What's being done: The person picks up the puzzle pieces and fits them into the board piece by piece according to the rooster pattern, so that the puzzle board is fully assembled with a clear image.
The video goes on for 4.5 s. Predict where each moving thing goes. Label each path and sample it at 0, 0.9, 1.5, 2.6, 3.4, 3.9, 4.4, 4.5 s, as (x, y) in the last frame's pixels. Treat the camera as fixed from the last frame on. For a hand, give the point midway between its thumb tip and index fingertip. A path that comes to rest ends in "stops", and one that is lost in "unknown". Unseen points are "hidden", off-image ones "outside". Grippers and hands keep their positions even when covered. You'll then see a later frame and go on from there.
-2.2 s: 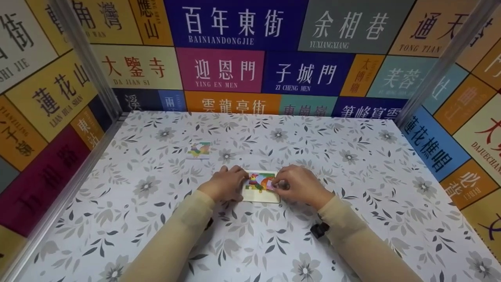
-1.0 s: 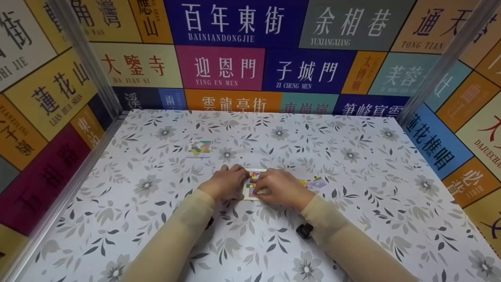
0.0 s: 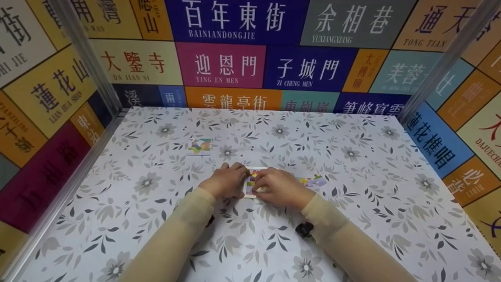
yellow and purple puzzle piece: (306, 182) hidden hidden (305, 182) (301, 182) (300, 183) (294, 182) (294, 182)
right hand: (261, 189) (290, 180) (300, 179) (312, 181) (309, 182) (308, 183) (302, 183) (301, 183)

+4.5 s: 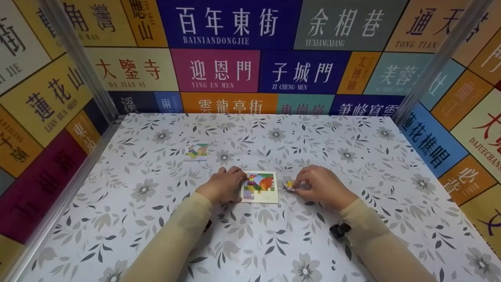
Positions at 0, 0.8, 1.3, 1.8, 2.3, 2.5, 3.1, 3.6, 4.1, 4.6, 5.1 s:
yellow and purple puzzle piece: (290, 186) (278, 189) (271, 192) (263, 191) (257, 193) stops
right hand: (298, 186) (285, 189) (278, 192) (269, 191) (266, 194) (265, 193) (266, 195) (276, 192) (291, 186) (304, 183) (317, 180)

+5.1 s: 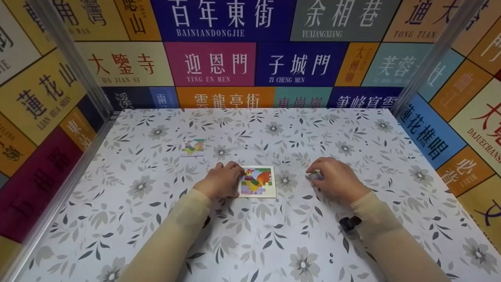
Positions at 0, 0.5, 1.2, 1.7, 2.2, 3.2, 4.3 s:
lavender puzzle piece with green patch: (315, 175) (317, 176) (313, 178) (304, 181) (290, 183) (272, 188) (263, 189)
right hand: (314, 174) (320, 174) (319, 177) (310, 179) (297, 181) (280, 188) (273, 189)

